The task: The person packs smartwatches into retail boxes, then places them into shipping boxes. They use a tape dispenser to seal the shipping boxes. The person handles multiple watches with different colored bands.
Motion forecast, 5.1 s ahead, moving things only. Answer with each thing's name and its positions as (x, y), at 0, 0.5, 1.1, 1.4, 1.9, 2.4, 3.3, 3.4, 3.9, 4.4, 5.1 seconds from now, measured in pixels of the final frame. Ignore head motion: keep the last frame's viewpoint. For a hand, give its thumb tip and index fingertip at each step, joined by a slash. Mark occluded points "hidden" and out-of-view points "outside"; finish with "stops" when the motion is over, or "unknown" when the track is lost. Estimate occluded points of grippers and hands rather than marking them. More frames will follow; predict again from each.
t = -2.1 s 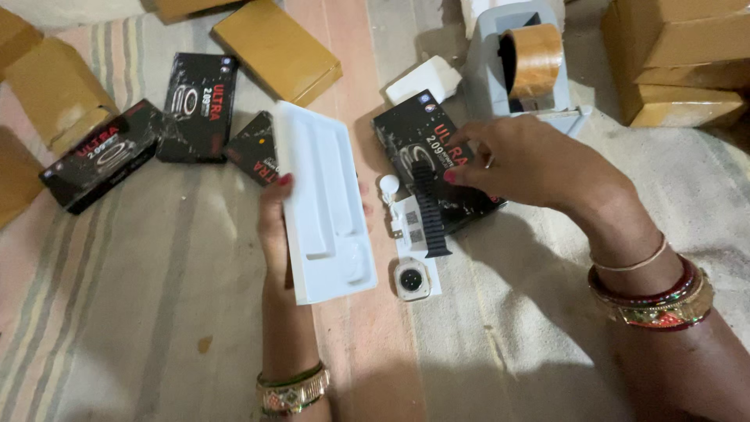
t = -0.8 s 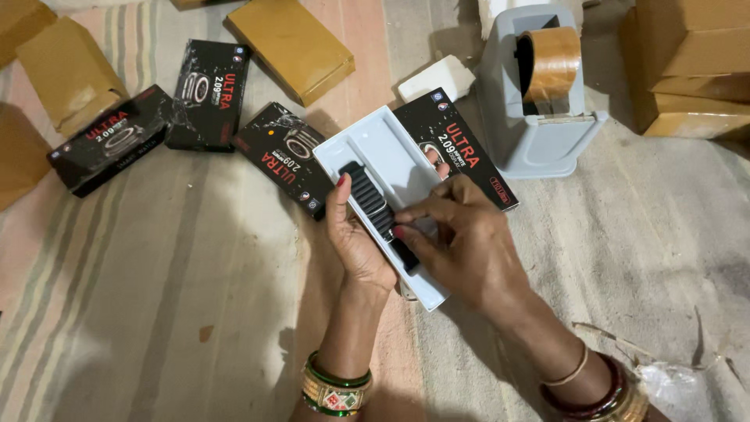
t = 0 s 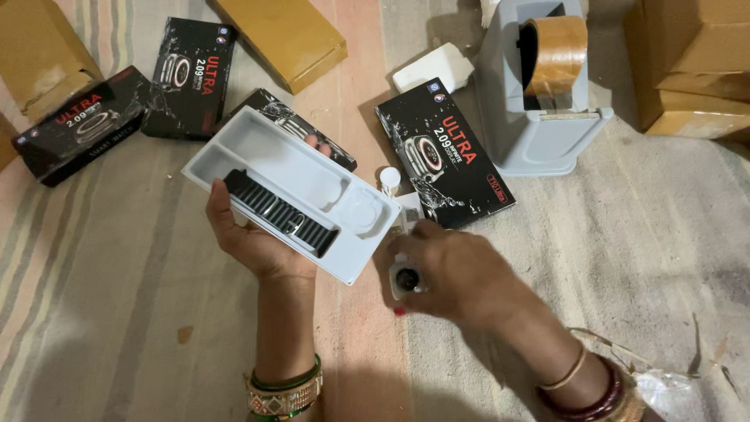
white plastic box tray: (293, 195) (314, 200) (347, 205) (346, 204) (338, 202) (324, 198) (263, 192) (263, 194) (285, 197) (363, 208) (280, 196)
black ribbed watch strap: (281, 213) (298, 215) (331, 216) (328, 213) (322, 214) (316, 211) (254, 212) (254, 212) (275, 213) (349, 217) (270, 214)
smartwatch body: (407, 279) (454, 176) (456, 158) (507, 189) (478, 196) (392, 211) (337, 207) (337, 209) (355, 220) (415, 262) (351, 218)
white charging cable: (390, 188) (390, 188) (390, 188) (390, 188) (390, 188) (390, 188) (390, 188) (390, 188) (393, 183) (352, 188) (284, 169)
white paper leaflet: (410, 217) (410, 217) (410, 217) (410, 217) (410, 217) (410, 217) (410, 217) (410, 217) (410, 217) (410, 217) (399, 255)
left hand: (215, 186)/(264, 131) (235, 175)/(294, 126) (277, 170)/(342, 135) (273, 170)/(334, 133) (267, 172)/(324, 130) (255, 177)/(313, 130) (182, 188)/(225, 128) (183, 188)/(225, 127) (214, 182)/(262, 128) (302, 166)/(324, 157) (205, 186)/(251, 128)
right hand: (399, 306)/(390, 269) (489, 163)/(450, 142) (512, 134)/(461, 129) (558, 118)/(482, 143) (522, 127)/(454, 178) (410, 201)/(412, 195) (433, 246)/(436, 241) (432, 238)/(436, 230) (409, 203)/(406, 200) (398, 214)/(396, 199) (412, 263)/(418, 227)

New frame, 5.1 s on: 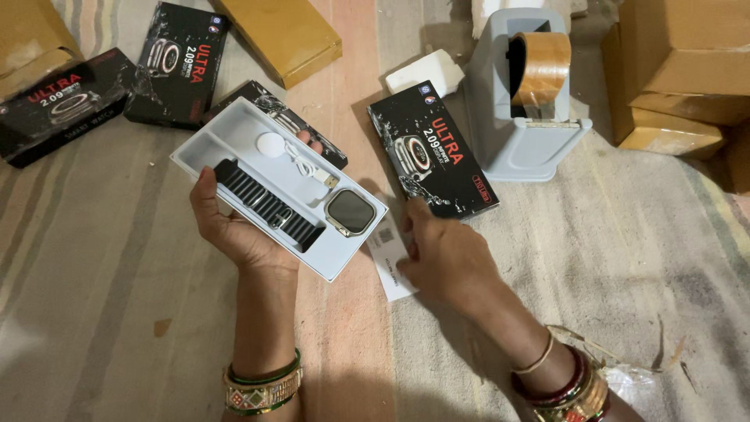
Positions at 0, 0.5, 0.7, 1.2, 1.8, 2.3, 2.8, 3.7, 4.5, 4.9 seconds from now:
white plastic box tray: (279, 188) (355, 204) (377, 207) (321, 192) (306, 204) hidden hidden hidden hidden hidden
black ribbed watch strap: (267, 205) (348, 215) (362, 216) (303, 207) (307, 205) hidden hidden hidden hidden hidden
smartwatch body: (350, 212) (414, 242) (409, 235) (393, 215) hidden hidden hidden hidden hidden hidden
white charging cable: (293, 157) (378, 172) (397, 172) (310, 142) hidden hidden hidden hidden hidden hidden
white paper leaflet: (390, 254) (376, 176) (367, 183) (341, 196) hidden hidden hidden hidden hidden hidden
black ULTRA smartwatch box: (432, 154) (432, 154) (432, 154) (423, 154) (342, 166) (325, 188) (361, 197) (439, 144) (513, 121) (624, 12)
flat brown shipping box: (279, 35) (279, 35) (279, 35) (279, 35) (279, 35) (279, 35) (279, 35) outside (324, 90) (352, 200)
left hand: (207, 171)/(253, 120) (295, 167)/(322, 151) (326, 179)/(366, 153) (249, 169)/(303, 132) (250, 168)/(282, 145) (247, 166)/(296, 130) (307, 158)/(336, 147) (355, 33)/(256, 45) (308, 161)/(251, 93) (257, 275)/(286, 176)
right hand: (403, 262)/(409, 228) (429, 208)/(423, 189) (396, 223)/(394, 198) (444, 187)/(461, 157) (380, 246)/(380, 164) (371, 284)/(357, 191) (392, 212)/(420, 159) (434, 191)/(434, 162) (486, 165)/(481, 130) (632, 77)/(642, 25)

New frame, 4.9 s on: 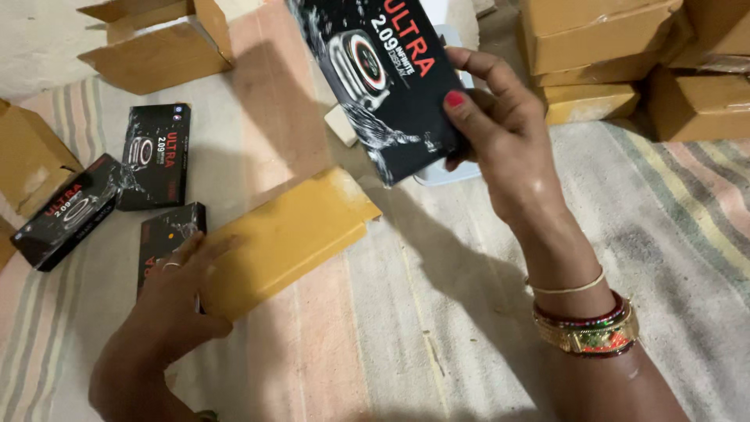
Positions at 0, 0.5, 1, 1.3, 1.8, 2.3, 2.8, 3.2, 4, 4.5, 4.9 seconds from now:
black ULTRA smartwatch box: (381, 76) (384, 128) (401, 101) (397, 148) (482, 172) (458, 204) (464, 209) (473, 224) (403, 218) (370, 209) (356, 224)
flat brown shipping box: (285, 243) (281, 250) (303, 303) (300, 289) (306, 288) (306, 289) (310, 287) (305, 288) (298, 286) (279, 278) (282, 275)
left hand: (228, 322)/(237, 233) (314, 295)/(292, 201) (249, 289)/(259, 256) (340, 253)/(336, 234) (385, 260)/(369, 228) (408, 293)/(359, 202) (409, 302)/(369, 212) (401, 313)/(368, 206) (373, 295)/(348, 182) (366, 287)/(328, 170) (369, 286)/(339, 177)
right hand: (450, 98)/(447, 55) (459, 95)/(453, 87) (518, 61)/(512, 61) (468, 82)/(470, 80) (513, 89)/(523, 86) (473, 136)/(478, 130) (473, 145)/(479, 141) (479, 163)/(479, 154) (414, 152)/(418, 147) (390, 180)/(366, 146) (364, 200)/(375, 163)

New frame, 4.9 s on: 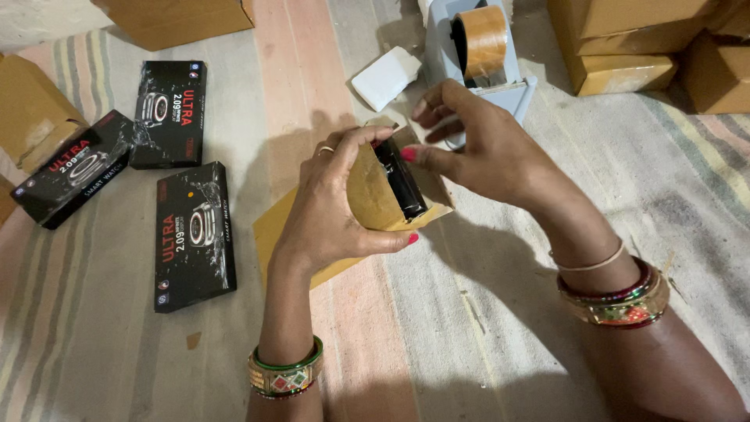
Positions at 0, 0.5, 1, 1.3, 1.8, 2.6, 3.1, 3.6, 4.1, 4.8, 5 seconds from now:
flat brown shipping box: (346, 213) (348, 213) (346, 213) (349, 215) (334, 223) (332, 221) (325, 228) (331, 236) stops
left hand: (411, 242)/(386, 127) (420, 239)/(378, 111) (418, 234)/(374, 109) (417, 234)/(382, 128) (415, 209)/(368, 150) (418, 211)/(330, 94) (412, 207)/(353, 108) (403, 249)/(393, 168) (400, 248)/(389, 172) (402, 244)/(389, 166) (401, 247)/(385, 162)
right hand: (407, 154)/(420, 116) (410, 173)/(424, 182) (408, 166)/(407, 175) (411, 172)/(417, 181) (413, 155)/(417, 123) (394, 172)/(399, 158) (395, 166)/(393, 155) (518, 81)/(548, 61) (504, 64)/(506, 77) (510, 101)/(511, 105) (508, 106)/(511, 105)

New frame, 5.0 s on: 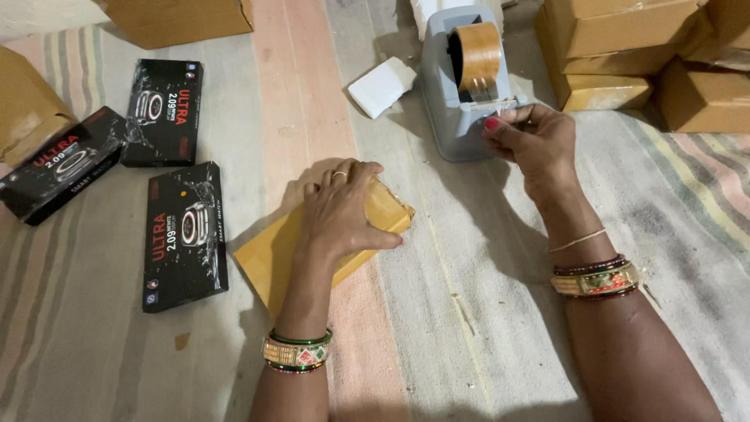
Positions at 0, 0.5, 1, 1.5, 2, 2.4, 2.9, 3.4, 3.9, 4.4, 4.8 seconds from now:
flat brown shipping box: (322, 239) (321, 242) (335, 221) (349, 192) (363, 208) (374, 213) (363, 208) (373, 212) (394, 181) (330, 152) (349, 221)
strip of clear tape: (489, 108) (486, 114) (482, 119) (490, 136) (407, 152) (399, 149) (381, 138) (392, 148) hidden hidden hidden
left hand: (391, 251)/(377, 169) (392, 251)/(377, 169) (406, 206)/(368, 132) (397, 183)/(317, 120) (390, 175)/(348, 120) (406, 182)/(376, 134) (383, 180)/(350, 120) (406, 179)/(364, 136) (388, 242)/(355, 170) (302, 171)/(268, 121) (274, 147)/(281, 153)
right hand: (493, 122)/(496, 121) (494, 115)/(497, 125) (493, 124)/(498, 134) (502, 138)/(510, 146) (416, 142)/(428, 132) (415, 135)/(433, 117) (392, 150)/(395, 131) (398, 158)/(397, 134) (438, 119)/(442, 113) (413, 157)/(402, 126) (404, 154)/(387, 133)

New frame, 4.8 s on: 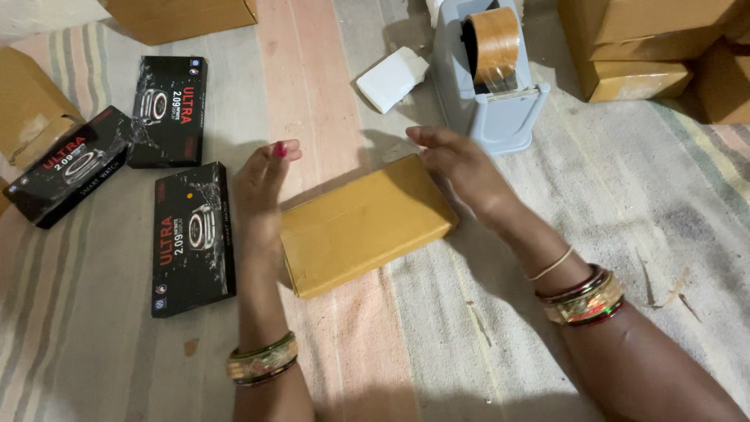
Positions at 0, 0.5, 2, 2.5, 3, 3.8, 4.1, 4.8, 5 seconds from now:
flat brown shipping box: (367, 224) (357, 221) (349, 170) (350, 187) (353, 184) (349, 183) (351, 156) (379, 209) (364, 197)
left hand: (287, 147)/(296, 151) (352, 165)/(331, 166) (227, 190)/(257, 218) (302, 179)/(261, 187) (328, 180)/(262, 191) (308, 181)/(261, 184) (240, 205)/(240, 198) (308, 197)/(293, 179) (278, 201)/(263, 163)
right hand: (426, 152)/(408, 128) (348, 242)/(349, 182) (448, 116)/(454, 86) (407, 162)/(427, 125) (374, 208)/(419, 137) (405, 157)/(409, 119) (478, 98)/(448, 88) (421, 163)/(408, 137) (415, 176)/(408, 114)

